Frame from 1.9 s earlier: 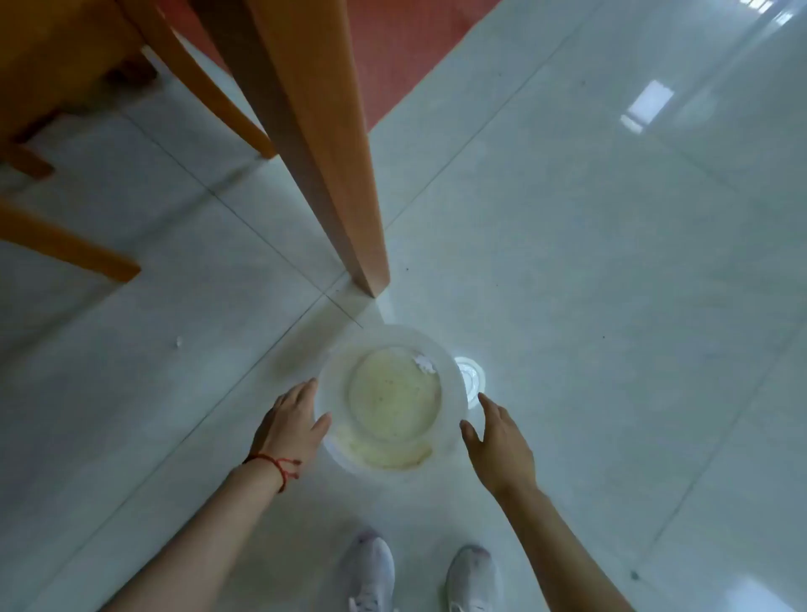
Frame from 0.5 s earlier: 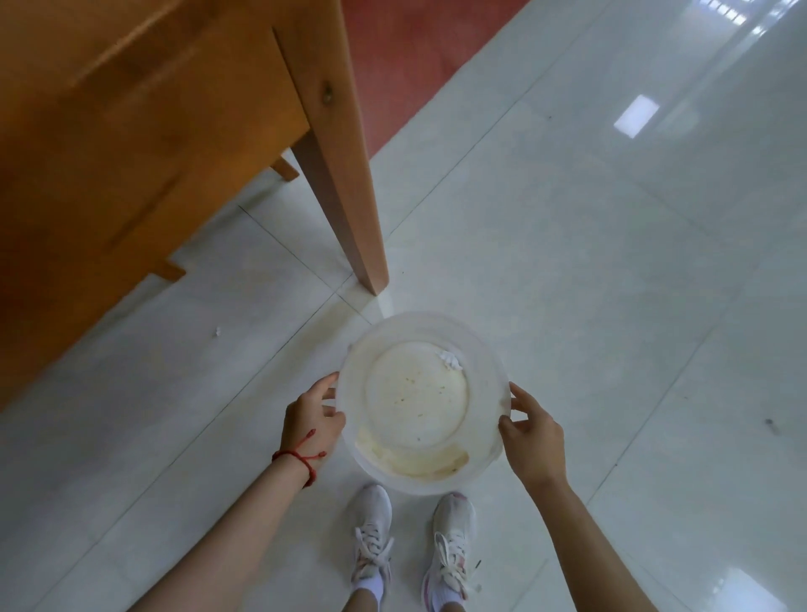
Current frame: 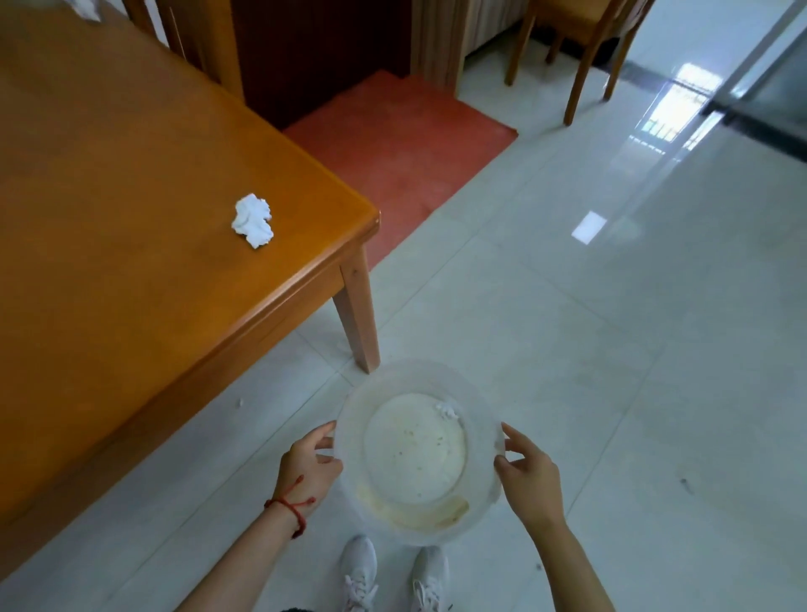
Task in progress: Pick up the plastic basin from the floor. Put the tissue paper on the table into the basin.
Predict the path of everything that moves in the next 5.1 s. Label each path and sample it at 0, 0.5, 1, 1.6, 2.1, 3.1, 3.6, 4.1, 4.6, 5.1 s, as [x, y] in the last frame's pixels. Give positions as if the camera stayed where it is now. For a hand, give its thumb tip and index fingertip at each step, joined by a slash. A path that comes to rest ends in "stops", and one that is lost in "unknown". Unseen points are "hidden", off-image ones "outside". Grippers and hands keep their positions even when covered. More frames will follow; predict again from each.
translucent plastic basin: [419, 452] [408, 459] [348, 433] [388, 367] [375, 350] [378, 344] [370, 347] [406, 326] [548, 273] [643, 208]
crumpled white tissue: [252, 220] [252, 220] [252, 220] [252, 220] [252, 220] [261, 236] [340, 305] [396, 323] [536, 266] [634, 207]
left hand: [341, 462]/[339, 422] [300, 482]/[294, 426] [244, 461]/[228, 420] [312, 441]/[282, 418] [311, 425]/[277, 406] [309, 419]/[284, 402] [314, 412]/[284, 403] [334, 384]/[314, 365] [474, 294]/[454, 275] [565, 219]/[544, 204]
right hand: [497, 455]/[495, 422] [521, 440]/[511, 394] [461, 394]/[444, 352] [459, 299]/[431, 282] [431, 278]/[407, 268] [259, 226]/[238, 220] [336, 313]/[314, 292] [479, 279]/[477, 265] [634, 257]/[618, 251] [729, 196]/[711, 191]

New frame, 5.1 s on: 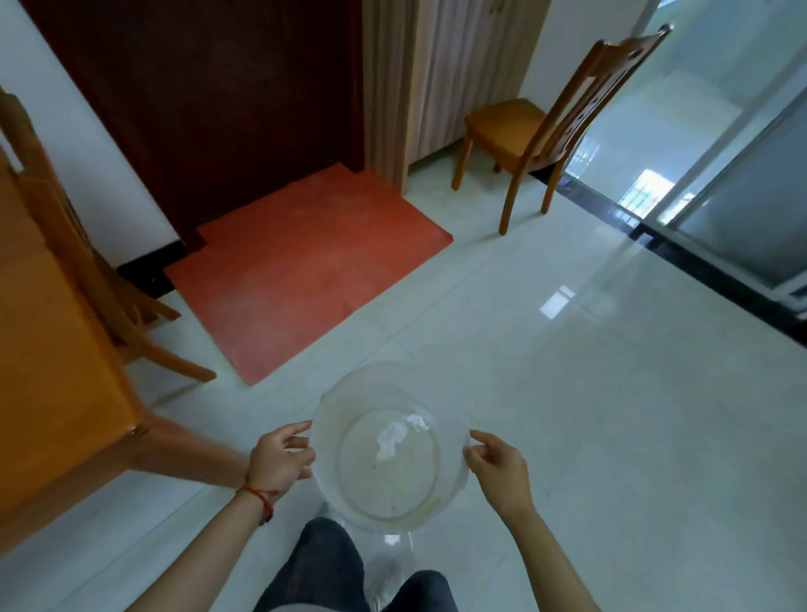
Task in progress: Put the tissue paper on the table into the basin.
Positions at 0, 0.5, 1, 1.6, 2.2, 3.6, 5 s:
translucent plastic basin: [390, 448] [348, 323] [307, 233] [257, 157] [180, 107] [98, 105] [88, 116]
crumpled white tissue: [391, 439] [347, 317] [306, 230] [255, 155] [177, 104] [95, 107] [82, 120]
left hand: [312, 452]/[310, 423] [284, 332]/[280, 316] [258, 247]/[249, 241] [216, 178]/[203, 168] [143, 126]/[132, 122] [96, 124]/[81, 137] [107, 129]/[96, 143]
right hand: [469, 449]/[465, 432] [411, 314]/[410, 307] [360, 216]/[356, 213] [300, 138]/[298, 141] [219, 89]/[209, 86] [104, 80]/[94, 84] outside

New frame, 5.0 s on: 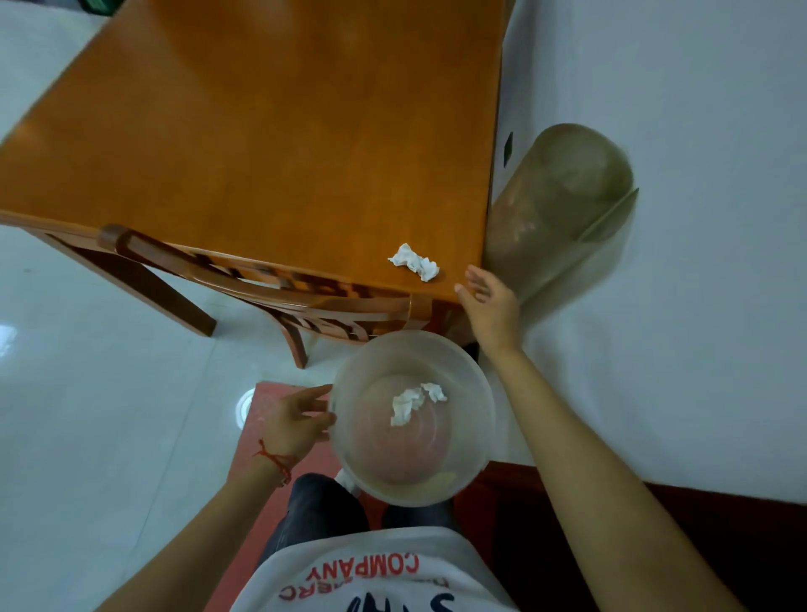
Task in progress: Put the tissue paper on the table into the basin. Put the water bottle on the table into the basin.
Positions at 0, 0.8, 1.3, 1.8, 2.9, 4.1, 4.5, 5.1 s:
translucent plastic basin: [411, 419] [407, 417] [404, 415] [388, 419] [87, 595] outside outside outside
crumpled white tissue: [406, 405] [399, 398] [401, 403] [388, 410] [73, 585] outside outside outside
crumpled white tissue: [414, 262] [431, 269] [442, 387] [399, 444] [115, 590] outside outside outside
left hand: [334, 416]/[332, 387] [329, 417]/[326, 387] [329, 418]/[325, 388] [309, 442]/[303, 411] outside outside outside outside
right hand: [456, 285]/[469, 266] [438, 281]/[441, 271] [454, 407]/[458, 382] [472, 412]/[483, 386] [163, 510]/[153, 493] outside outside outside

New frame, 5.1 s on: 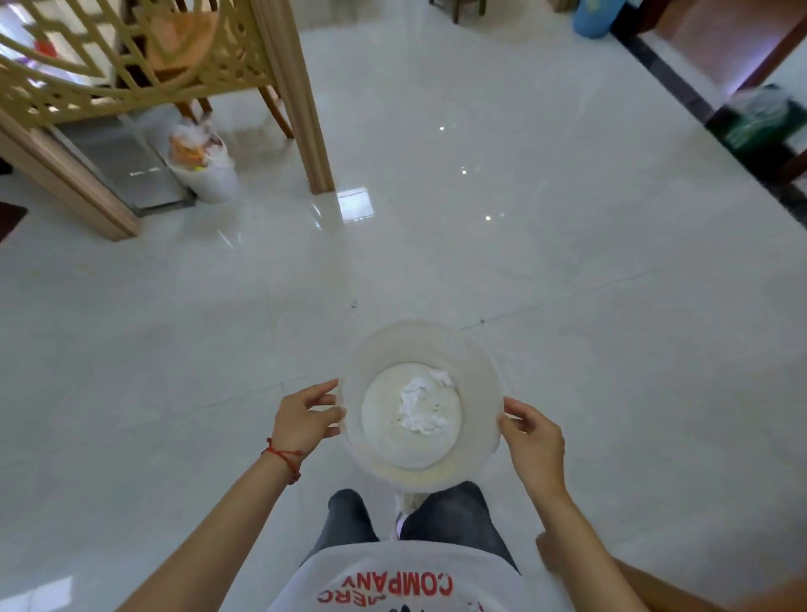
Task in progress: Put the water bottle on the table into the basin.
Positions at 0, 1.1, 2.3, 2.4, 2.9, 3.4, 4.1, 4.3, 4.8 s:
translucent plastic basin: [421, 405] [622, 309] outside outside outside outside outside outside outside
crumpled white tissue: [414, 392] [628, 302] outside outside outside outside outside outside outside
crumpled white tissue: [424, 421] [612, 319] outside outside outside outside outside outside outside
left hand: [344, 409]/[340, 381] [576, 260]/[589, 251] outside outside outside outside outside outside outside
right hand: [502, 415]/[500, 399] [671, 371]/[682, 372] outside outside outside outside outside outside outside

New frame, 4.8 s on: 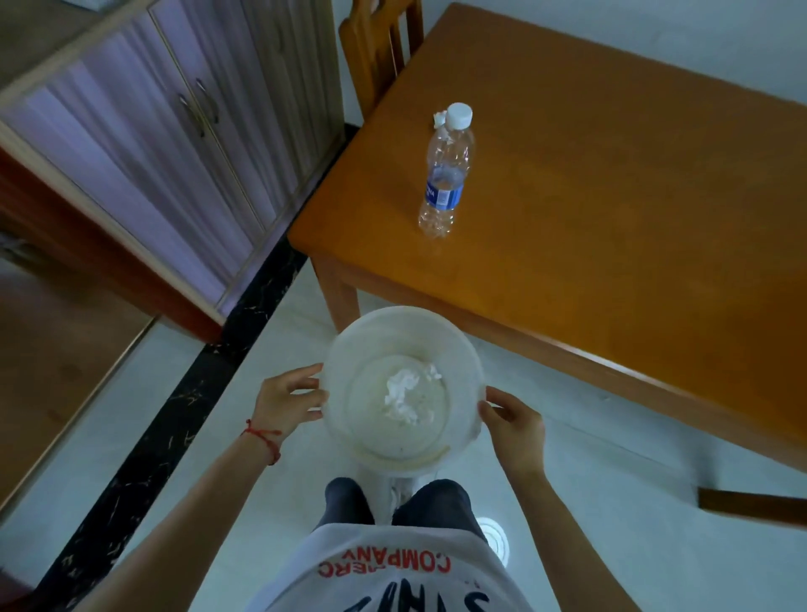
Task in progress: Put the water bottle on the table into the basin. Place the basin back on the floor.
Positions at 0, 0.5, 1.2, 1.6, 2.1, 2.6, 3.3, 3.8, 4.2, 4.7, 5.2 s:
translucent plastic basin: [402, 391] [399, 370] [383, 359] [367, 361] [343, 373] [299, 359] [210, 322] [184, 232] [203, 178] [249, 134] [294, 128]
crumpled white tissue: [401, 384] [398, 360] [380, 351] [365, 354] hidden hidden hidden hidden hidden hidden hidden
crumpled white tissue: [402, 413] [401, 388] [392, 376] [376, 382] hidden hidden hidden hidden hidden hidden hidden
clear water bottle with blue label: [446, 177] [446, 177] [443, 179] [388, 248] [341, 376] [304, 363] [221, 332] [194, 249] [214, 198] [259, 156] [300, 149]
left hand: [330, 395]/[327, 364] [328, 377]/[326, 347] [313, 370]/[307, 345] [299, 374]/[293, 351] [272, 389]/[269, 367] [226, 382]/[224, 361] [139, 354]/[135, 337] [112, 249]/[111, 239] [139, 181]/[146, 170] [199, 122]/[212, 113] [246, 109]/[256, 104]
right hand: [484, 405]/[479, 389] [477, 263]/[501, 246] [438, 161]/[466, 128] [391, 219]/[403, 191] [345, 346]/[366, 303] [375, 337]/[386, 327] [281, 296]/[282, 293] [253, 215]/[260, 212] [262, 175]/[271, 176] [295, 145]/[304, 148] [340, 122]/[340, 120]

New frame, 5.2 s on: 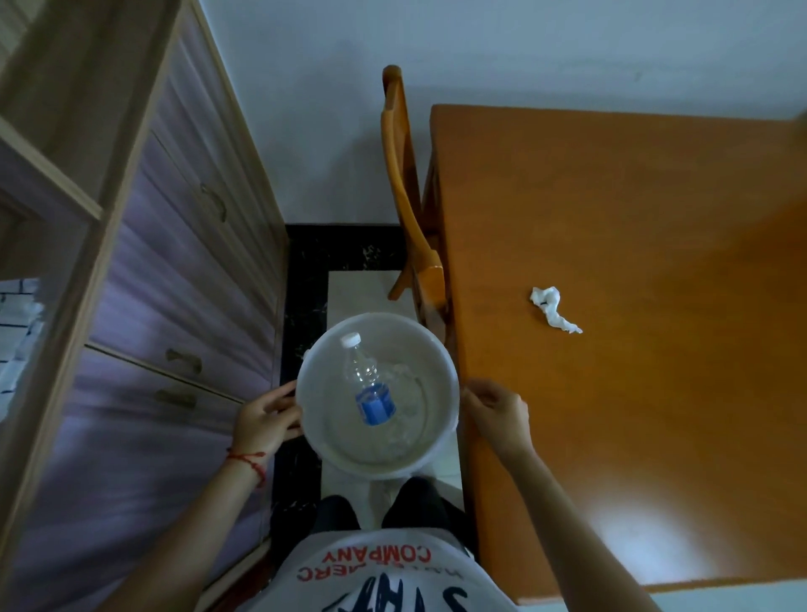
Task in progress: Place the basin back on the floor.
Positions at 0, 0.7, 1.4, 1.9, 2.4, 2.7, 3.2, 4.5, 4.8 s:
translucent plastic basin: [377, 396] [379, 390] [377, 392] [355, 410] [335, 453] [330, 486] [341, 592] outside outside
clear water bottle with blue label: [371, 395] [376, 387] [373, 391] [350, 409] [330, 453] [324, 486] [337, 590] outside outside
crumpled white tissue: [552, 309] [547, 303] [439, 339] [380, 391] [366, 435] [364, 467] [376, 564] outside outside
left hand: [304, 408]/[303, 381] [310, 403]/[306, 379] [312, 405]/[306, 381] [283, 432]/[278, 400] [252, 476]/[252, 437] [242, 505]/[245, 464] outside/[250, 559] outside outside
right hand: [464, 389]/[461, 383] [546, 316]/[556, 302] [446, 355]/[452, 340] [400, 399]/[416, 367] [417, 449]/[425, 431] [418, 488]/[422, 469] [433, 595]/[434, 572] outside outside

